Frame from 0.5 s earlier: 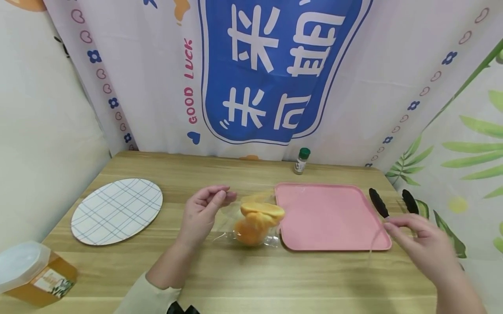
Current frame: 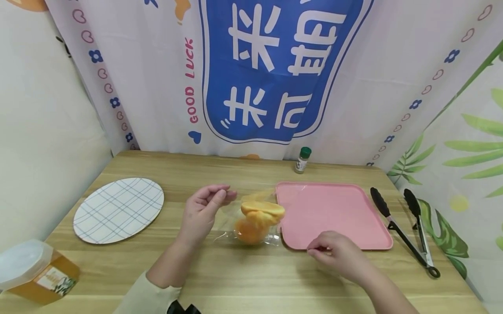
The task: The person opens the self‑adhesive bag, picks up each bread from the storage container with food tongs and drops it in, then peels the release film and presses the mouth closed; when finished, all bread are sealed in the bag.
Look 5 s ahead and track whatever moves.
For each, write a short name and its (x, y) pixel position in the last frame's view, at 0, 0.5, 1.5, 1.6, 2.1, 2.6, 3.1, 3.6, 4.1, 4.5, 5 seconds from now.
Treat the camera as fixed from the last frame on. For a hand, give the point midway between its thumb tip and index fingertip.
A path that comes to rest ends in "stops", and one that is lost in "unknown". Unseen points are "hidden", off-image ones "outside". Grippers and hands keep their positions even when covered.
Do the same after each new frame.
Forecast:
thin clear release film strip: (309, 255) (302, 269) (308, 271) stops
right hand: (301, 252) (282, 251) (290, 214) (294, 202) (282, 193) (284, 188) (287, 187) (289, 189) (294, 195) stops

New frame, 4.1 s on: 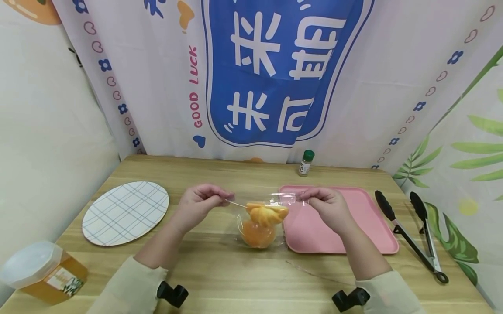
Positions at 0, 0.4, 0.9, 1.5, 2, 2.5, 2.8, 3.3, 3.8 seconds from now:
clear plastic bag of bread: (262, 222) (262, 222) (263, 222) (262, 222) (262, 222) (262, 224) (261, 226) (258, 226) (252, 228)
left hand: (220, 197) (219, 198) (224, 199) (224, 198) (228, 192) (241, 201) (244, 203) (238, 202) (231, 200)
right hand: (296, 198) (296, 199) (295, 199) (294, 198) (292, 197) (275, 196) (252, 206) (276, 208) (277, 201)

